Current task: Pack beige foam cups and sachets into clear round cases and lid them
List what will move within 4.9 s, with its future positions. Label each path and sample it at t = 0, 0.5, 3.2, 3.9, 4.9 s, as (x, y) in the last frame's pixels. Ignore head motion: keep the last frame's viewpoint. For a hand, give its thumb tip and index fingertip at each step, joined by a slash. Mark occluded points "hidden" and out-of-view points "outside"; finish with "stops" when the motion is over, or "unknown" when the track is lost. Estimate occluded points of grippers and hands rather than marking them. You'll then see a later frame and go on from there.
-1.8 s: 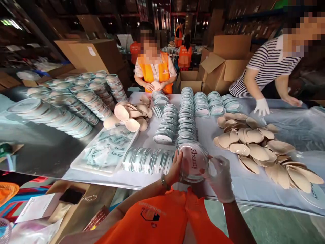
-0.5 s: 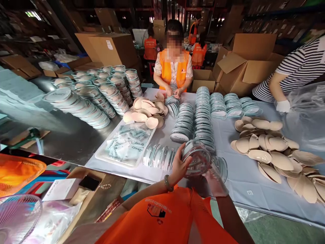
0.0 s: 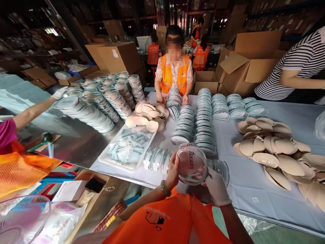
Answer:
stack of clear round cases: (191, 165) (203, 172) (221, 141) (225, 124) (223, 128)
left hand: (178, 154)/(181, 149) (190, 176)/(193, 152) (206, 144)/(203, 138) (198, 154)/(197, 152) (221, 159)/(220, 155)
right hand: (201, 171)/(198, 168) (206, 170)/(205, 169) (234, 151)/(227, 145) (230, 128)/(228, 127) (240, 180)/(244, 171)

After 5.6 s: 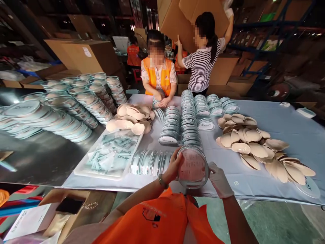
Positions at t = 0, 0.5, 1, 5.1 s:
stack of clear round cases: (192, 167) (178, 158) (184, 176) (194, 147)
white Sbeauty label card: (192, 167) (202, 163) (210, 158) (195, 150)
left hand: (182, 153)/(185, 149) (164, 142)/(176, 148) (170, 152)/(186, 155) unknown

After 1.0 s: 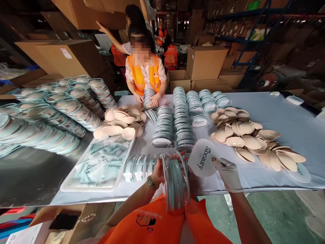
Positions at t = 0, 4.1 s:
stack of clear round cases: (175, 182) (187, 147)
white Sbeauty label card: (203, 158) (188, 150)
right hand: (211, 158)/(218, 167) (203, 149)/(201, 147)

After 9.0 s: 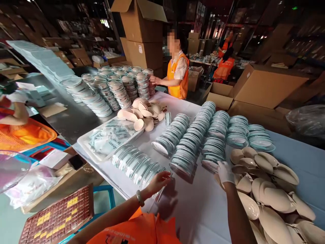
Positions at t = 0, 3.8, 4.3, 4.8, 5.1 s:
stack of clear round cases: (212, 163) (208, 158) stops
stack of clear round cases: hidden (140, 143) (145, 161) (151, 184) (153, 188)
white Sbeauty label card: hidden (199, 189) (160, 188) (184, 214) (201, 224)
left hand: (173, 179)/(171, 176) (127, 135)/(142, 136) unknown
right hand: (218, 166)/(216, 163) (194, 210)/(194, 209) (157, 200)/(162, 195) (186, 218)/(198, 206) (209, 241)/(211, 237)

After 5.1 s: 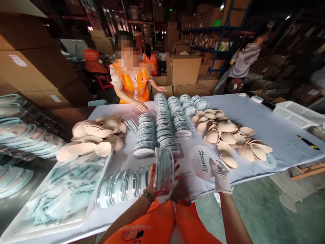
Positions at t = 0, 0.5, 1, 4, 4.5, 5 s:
stack of clear round cases: (164, 173) (168, 211) hidden (212, 225) (219, 184) (206, 166)
white Sbeauty label card: (203, 161) outside hidden hidden hidden hidden
white Sbeauty label card: (269, 161) (269, 161) (269, 161) (269, 161) (260, 157) (246, 152)
left hand: (154, 164)/(170, 161) (172, 208)/(181, 212) unknown
right hand: (210, 162)/(210, 163) outside unknown

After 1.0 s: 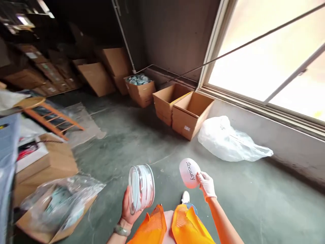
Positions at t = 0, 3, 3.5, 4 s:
right hand: (198, 172)/(198, 175) outside unknown

